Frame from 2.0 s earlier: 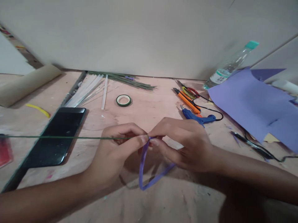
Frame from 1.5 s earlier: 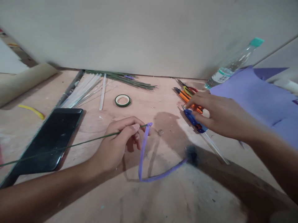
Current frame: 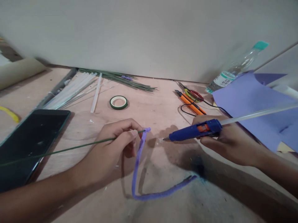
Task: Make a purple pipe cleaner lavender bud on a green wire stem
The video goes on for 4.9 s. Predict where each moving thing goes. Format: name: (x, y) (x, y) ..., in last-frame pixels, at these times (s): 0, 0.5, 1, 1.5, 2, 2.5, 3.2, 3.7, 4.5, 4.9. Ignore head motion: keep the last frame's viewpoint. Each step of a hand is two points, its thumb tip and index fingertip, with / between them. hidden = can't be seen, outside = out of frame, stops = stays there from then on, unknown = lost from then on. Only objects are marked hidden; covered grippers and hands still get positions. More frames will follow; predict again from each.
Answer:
green wire stem: (74, 147) (75, 148) (70, 150) (77, 154) (81, 159) (83, 159) (84, 159) (86, 158) stops
purple strip: (134, 189) (134, 189) (133, 190) (134, 193) (135, 195) (135, 196) (135, 194) (135, 194) (135, 193) (137, 188)
blue hot glue gun: (196, 131) (193, 131) (231, 131) (206, 154) (203, 154) (202, 153) (203, 155) (203, 156) (201, 158) (194, 158)
left hand: (139, 135)/(143, 141) (140, 136)/(143, 142) (144, 136)/(143, 143) (144, 138)/(147, 145) (145, 139)/(149, 149) (146, 139)/(149, 149) stops
right hand: (194, 135)/(200, 138) (193, 135)/(201, 140) (209, 134)/(204, 129) (190, 157)/(185, 149) (186, 157)/(187, 152) (188, 157)/(189, 153) (187, 158)/(187, 153) (187, 159)/(188, 154) (185, 162)/(188, 158) (184, 162)/(182, 155)

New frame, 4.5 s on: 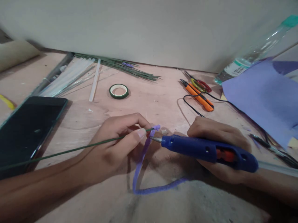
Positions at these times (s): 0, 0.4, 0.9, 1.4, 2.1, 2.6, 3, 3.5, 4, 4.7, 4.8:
green wire stem: (81, 148) (82, 148) (69, 143) (58, 157) (57, 104) (71, 102) (71, 98) (71, 102) (68, 107) (73, 116) (73, 116)
purple strip: (135, 185) (137, 180) (137, 188) (137, 202) (138, 203) (137, 193) (137, 197) (126, 198) (124, 200) (128, 205) (128, 205)
blue hot glue gun: (209, 151) (201, 151) (279, 130) (209, 117) (230, 129) stops
left hand: (149, 131)/(153, 142) (148, 131)/(153, 142) (146, 128)/(148, 137) (149, 137)/(152, 148) (162, 163)/(163, 165) (158, 153)/(162, 156) (162, 157)/(157, 152) (155, 129)/(144, 173) (149, 126)/(145, 173) (162, 154)/(152, 178) (162, 153)/(152, 180)
right hand: (190, 155)/(193, 150) (188, 155)/(186, 147) (261, 141)/(239, 132) (209, 132)/(198, 127) (164, 134)/(168, 158) (164, 137)/(166, 148) (166, 137)/(169, 146) (165, 138)/(166, 150) (162, 135)/(162, 150) (161, 140)/(161, 152) (161, 141)/(163, 152)

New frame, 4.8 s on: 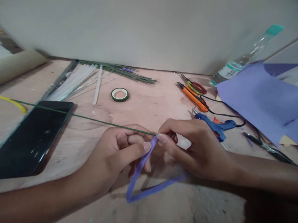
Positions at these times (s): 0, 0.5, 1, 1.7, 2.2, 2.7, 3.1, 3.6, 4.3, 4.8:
green wire stem: (84, 117) (84, 118) (79, 119) (90, 117) (85, 118) (84, 126) (87, 124) (82, 123) (83, 123) (72, 126)
left hand: (159, 148)/(150, 171) (158, 132)/(152, 164) (158, 133)/(154, 164) (152, 130)/(155, 152) (154, 133)/(158, 154) (157, 143)/(159, 149) (152, 133)/(156, 153) (154, 134)/(158, 150) (155, 133)/(153, 149) (157, 136)/(155, 146)
right hand: (158, 138)/(160, 147) (160, 139)/(160, 148) (159, 139)/(158, 147) (160, 144)/(165, 155) (157, 141)/(162, 155) (157, 141)/(162, 151) (157, 144)/(161, 154) (158, 141)/(158, 148) (162, 141)/(163, 151) (159, 142)/(159, 154)

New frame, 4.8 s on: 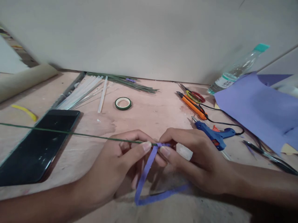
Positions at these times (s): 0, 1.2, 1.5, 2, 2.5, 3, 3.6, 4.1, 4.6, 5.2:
green wire stem: (84, 135) (81, 138) (84, 132) (85, 131) (84, 130) (78, 132) (89, 137) (102, 138) (97, 138) (95, 142)
purple strip: (138, 196) (124, 210) (133, 185) (143, 181) (143, 179) (141, 185) (138, 187) (139, 185) (137, 186) (139, 187)
blue hot glue gun: (213, 134) (213, 134) (213, 134) (213, 134) (213, 135) (212, 143) (217, 130) (203, 133) (199, 128) (205, 158)
left hand: (159, 144)/(158, 154) (164, 164)/(147, 171) (150, 142)/(151, 158) (149, 130)/(146, 150) (147, 129)/(147, 147) (144, 129)/(142, 149) (149, 139)/(145, 154) (152, 142)/(146, 157) (153, 142)/(147, 157) (150, 141)/(146, 155)
right hand: (161, 150)/(161, 162) (158, 172)/(162, 175) (159, 153)/(160, 159) (229, 133)/(218, 128) (220, 135)/(207, 127) (212, 140)/(200, 132) (196, 134)/(192, 135) (194, 140)/(193, 140) (199, 134)/(198, 129) (189, 159)/(192, 154)

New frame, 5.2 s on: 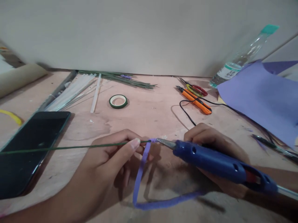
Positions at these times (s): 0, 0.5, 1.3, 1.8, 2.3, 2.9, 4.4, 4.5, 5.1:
green wire stem: (79, 147) (84, 146) (86, 149) (87, 149) (87, 148) (88, 149) (89, 151) stops
purple strip: (135, 199) (141, 201) (149, 205) (148, 204) (147, 204) (145, 203) (142, 198) stops
blue hot glue gun: (221, 165) (209, 156) (204, 154) (205, 155) (204, 155) (204, 156) (204, 159) stops
left hand: (147, 142)/(144, 157) (144, 140)/(141, 158) (142, 138)/(132, 174) (143, 139)/(136, 176) (141, 138)/(136, 180) (140, 140)/(142, 170) (141, 140)/(143, 161) (141, 140)/(144, 160) (140, 139)/(145, 157)
right hand: (194, 160)/(198, 155) (190, 161)/(189, 150) (183, 157)/(183, 153) (185, 158)/(186, 154) (187, 161)/(189, 154) (187, 160)/(188, 154) (185, 159)/(190, 156) (184, 161)/(190, 157) (184, 163)/(191, 158)

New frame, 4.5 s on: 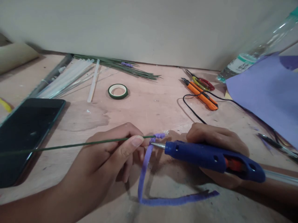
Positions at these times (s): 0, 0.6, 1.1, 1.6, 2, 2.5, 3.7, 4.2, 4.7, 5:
green wire stem: (81, 144) (82, 146) (81, 146) (81, 146) (82, 146) (81, 146) (49, 154) (37, 113) (69, 130) (70, 130)
purple strip: (141, 197) (142, 197) (141, 196) (141, 197) (141, 198) (143, 199) (147, 210) (150, 202) (143, 200) (143, 199)
blue hot glue gun: (214, 159) (215, 161) (214, 160) (214, 160) (213, 161) (211, 162) (208, 130) (225, 126) stops
left hand: (141, 134)/(144, 156) (140, 133)/(145, 153) (141, 135)/(142, 158) (140, 135)/(143, 157) (142, 134)/(144, 157) (141, 134)/(142, 158) (143, 137)/(141, 165) (161, 172)/(157, 159) (162, 167)/(162, 185) (161, 169)/(162, 187)
right hand: (187, 158)/(194, 154) (187, 160)/(195, 156) (187, 159)/(195, 154) (188, 159)/(194, 155) (189, 158)/(196, 155) (188, 158)/(194, 155) (213, 134)/(192, 126) (163, 136)/(173, 160) (156, 139)/(164, 157) (156, 143)/(159, 154)

